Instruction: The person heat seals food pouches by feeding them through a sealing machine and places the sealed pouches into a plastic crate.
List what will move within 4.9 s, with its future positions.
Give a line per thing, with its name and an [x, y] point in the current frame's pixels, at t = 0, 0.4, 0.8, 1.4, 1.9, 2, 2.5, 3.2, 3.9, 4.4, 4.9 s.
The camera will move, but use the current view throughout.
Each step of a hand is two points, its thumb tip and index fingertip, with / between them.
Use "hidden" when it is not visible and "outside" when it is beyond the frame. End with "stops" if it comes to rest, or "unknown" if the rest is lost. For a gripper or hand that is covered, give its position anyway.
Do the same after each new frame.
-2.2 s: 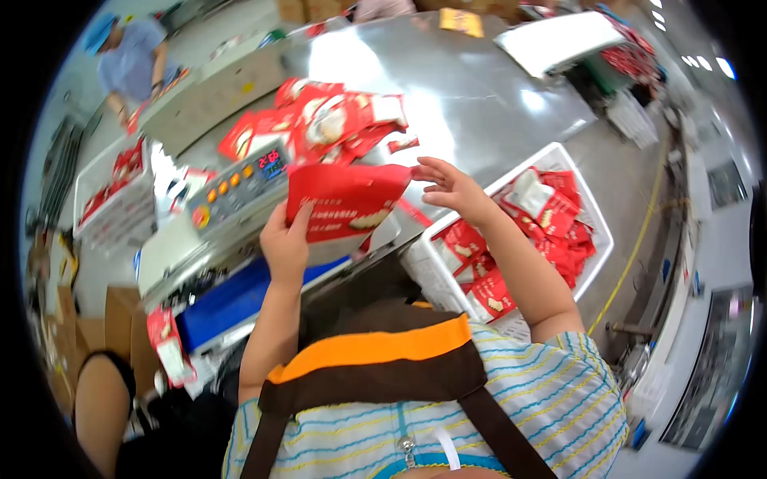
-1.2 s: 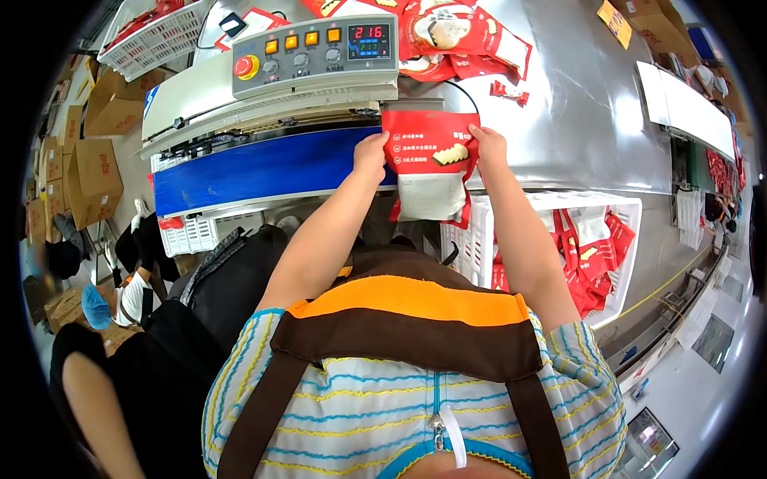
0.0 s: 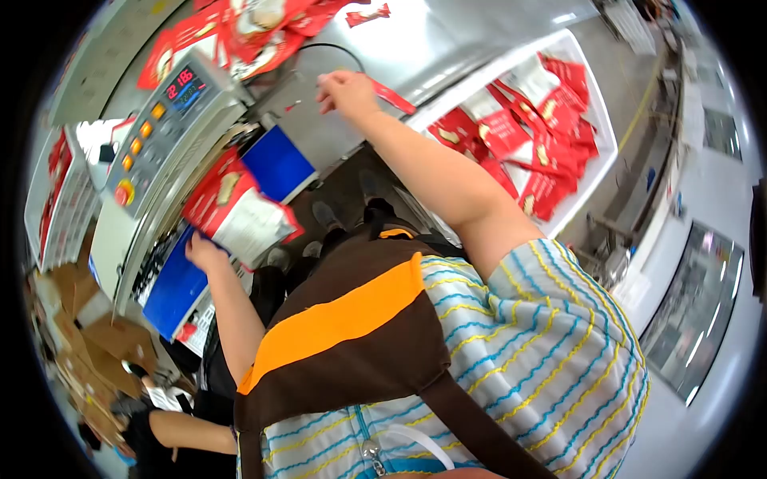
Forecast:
red and white snack pouch: [240, 210] [157, 320] [157, 320] [157, 320] [157, 320] [157, 320] [157, 320] hidden hidden hidden hidden
red and white snack pouch: [549, 81] [549, 81] [549, 88] [598, 91] [358, 137] [343, 143] [302, 150] [326, 128] [331, 127] [323, 127] [281, 166]
left hand: [196, 229]/[195, 226] [262, 184]/[257, 176] [311, 191]/[308, 182] [399, 134]/[395, 118] [278, 166]/[286, 148] [269, 183]/[274, 167] [240, 189]/[243, 180] [254, 137]/[257, 134] [254, 133]/[256, 130] [240, 140]/[241, 137] [205, 182]/[207, 172]
right hand: [329, 79]/[327, 87] [552, 140]/[547, 140] [555, 130]/[552, 128] [622, 96]/[614, 93] [447, 71]/[434, 71] [411, 76]/[398, 74] [347, 101]/[337, 103] [331, 72]/[331, 76] [328, 72]/[330, 71] [308, 73]/[311, 72] [264, 116]/[266, 115]

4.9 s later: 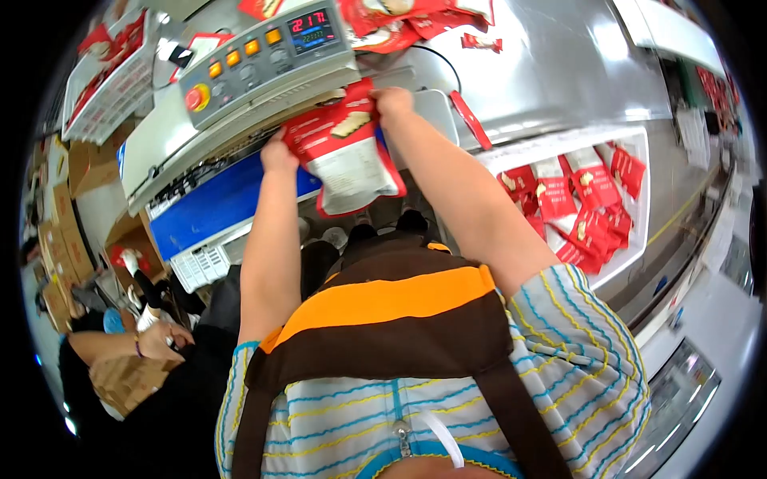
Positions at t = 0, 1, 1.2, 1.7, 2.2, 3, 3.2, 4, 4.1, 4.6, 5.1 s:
red and white snack pouch: [344, 150] [191, 217] [191, 217] [191, 217] [191, 217] hidden hidden hidden hidden hidden hidden
red and white snack pouch: hidden [570, 178] [621, 177] [517, 186] [396, 166] [407, 143] [409, 141] [361, 148] [348, 153] [293, 187] [178, 222]
left hand: [282, 128]/[287, 120] [421, 159]/[421, 152] [479, 163]/[481, 155] [478, 136]/[481, 116] [328, 150]/[330, 135] [350, 120]/[354, 120] [352, 109]/[354, 109] [297, 126]/[295, 129] [283, 135]/[285, 133] [272, 189]/[259, 187] [362, 173]/[359, 162]
right hand: [369, 93]/[371, 94] [569, 190]/[569, 195] [621, 184]/[621, 187] [601, 209]/[593, 179] [470, 139]/[465, 122] [448, 102]/[449, 101] [446, 90]/[447, 91] [384, 87]/[388, 89] [366, 90]/[368, 95] [590, 147]/[587, 143] [605, 193]/[605, 195]

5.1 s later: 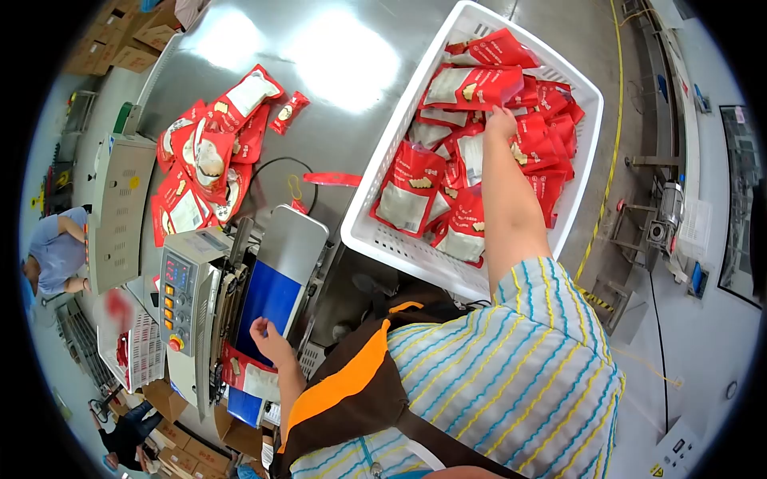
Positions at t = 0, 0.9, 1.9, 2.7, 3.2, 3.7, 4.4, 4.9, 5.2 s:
red and white snack pouch: [473, 89] [233, 334] [292, 249] [283, 302] [245, 394] [245, 394] [245, 394] [245, 394] hidden
red and white snack pouch: [503, 150] [503, 150] [503, 150] [503, 150] [503, 151] [491, 128] [214, 330] [261, 300] [268, 284]
left hand: [268, 324]/[262, 318] [208, 355]/[201, 339] [244, 272]/[245, 267] [233, 328]/[236, 318] [269, 320]/[266, 316] [284, 299]/[281, 292] [203, 318]/[204, 308] [245, 290]/[247, 287] [244, 272]/[245, 268]
right hand: [494, 106]/[499, 105] [246, 273]/[238, 271] [263, 206]/[267, 204] [242, 260]/[247, 261] [532, 158]/[536, 164] [516, 130]/[517, 133] [243, 246]/[239, 245] [266, 221]/[268, 222] [260, 203]/[264, 200]

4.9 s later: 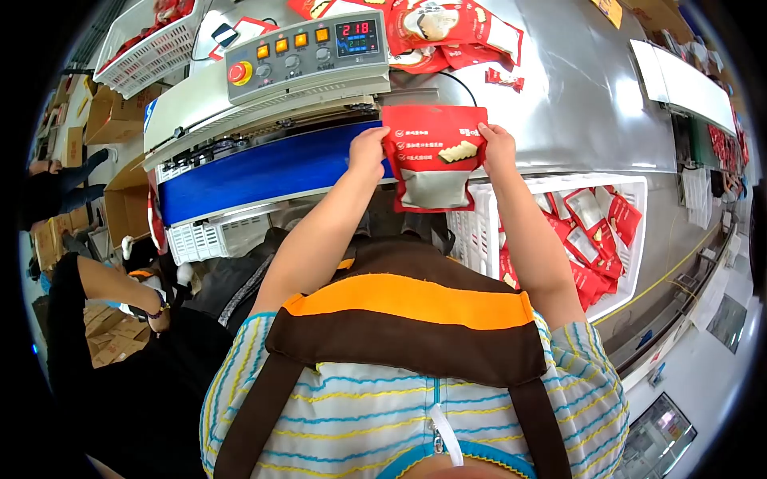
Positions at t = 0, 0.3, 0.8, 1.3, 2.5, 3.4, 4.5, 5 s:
red and white snack pouch: [434, 157] [428, 151] [392, 150] [333, 167] [140, 210] [140, 210] [140, 210] hidden
red and white snack pouch: hidden hidden hidden hidden [608, 263] [404, 137] [426, 142] [410, 143]
left hand: [385, 127]/[387, 128] [383, 114]/[385, 113] [342, 118]/[344, 114] [267, 145]/[274, 137] [553, 233]/[571, 205] [342, 112]/[347, 103] [382, 116]/[382, 115] [358, 116]/[359, 113]
right hand: [482, 123]/[478, 125] [470, 104]/[470, 106] [430, 102]/[429, 103] [412, 102]/[407, 110] [580, 294]/[583, 294] [477, 111]/[472, 94] [471, 111]/[468, 112] [444, 106]/[442, 107]

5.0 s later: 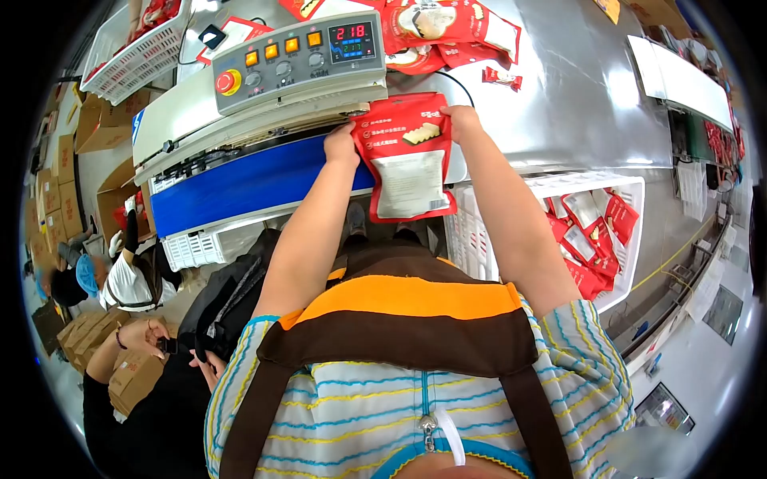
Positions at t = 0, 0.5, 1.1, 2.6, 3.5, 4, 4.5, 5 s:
red and white snack pouch: [407, 157] [345, 173] [139, 245] [139, 245] [139, 245] [139, 245] hidden hidden
red and white snack pouch: hidden [553, 291] [556, 292] [427, 192] [433, 162] [403, 155] [334, 173] [234, 228]
left hand: [353, 122]/[354, 118] [285, 139]/[297, 131] [382, 185]/[372, 164] [332, 164]/[339, 161] [379, 120]/[379, 119] [344, 121]/[345, 118] [277, 140]/[288, 131] [343, 190]/[328, 169]
right hand: [442, 108]/[439, 109] [377, 125]/[383, 127] [579, 306]/[585, 307] [510, 152]/[502, 146] [471, 120]/[471, 120] [437, 109]/[437, 110] [374, 131]/[379, 128] [580, 266]/[586, 269]

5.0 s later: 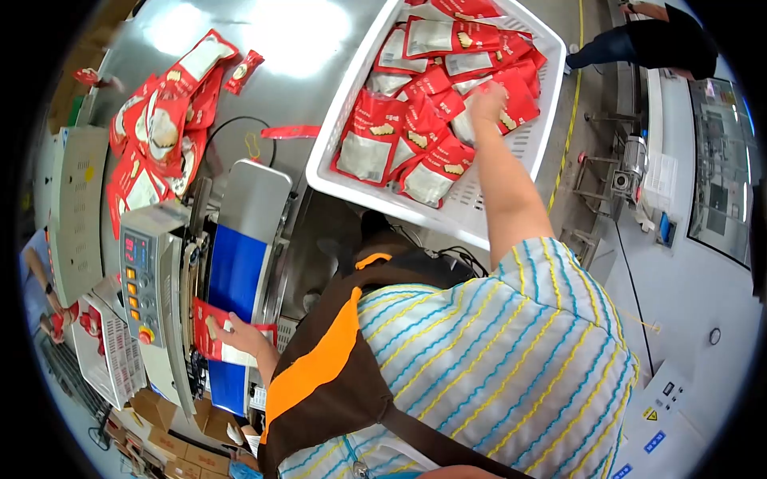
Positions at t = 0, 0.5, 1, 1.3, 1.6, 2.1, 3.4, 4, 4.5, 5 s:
red and white snack pouch: [497, 108] [507, 110] [230, 236] [190, 354] [169, 360] [197, 351] [198, 370] [206, 322] [242, 245] [247, 221]
left hand: [229, 316]/[212, 317] [279, 225]/[275, 209] [200, 234]/[193, 226] [179, 359]/[170, 352] [175, 397]/[166, 393] [194, 374]/[186, 368] [201, 400]/[194, 396] [198, 367]/[197, 362] [210, 271]/[214, 262] [207, 244]/[209, 242]
right hand: [473, 90]/[483, 85] [513, 101]/[513, 94] [284, 256]/[262, 249] [223, 355]/[198, 363] [172, 298]/[137, 270] [195, 319]/[185, 316] [208, 383]/[160, 359] [211, 260]/[207, 261] [238, 194]/[238, 197] [227, 172]/[229, 171]

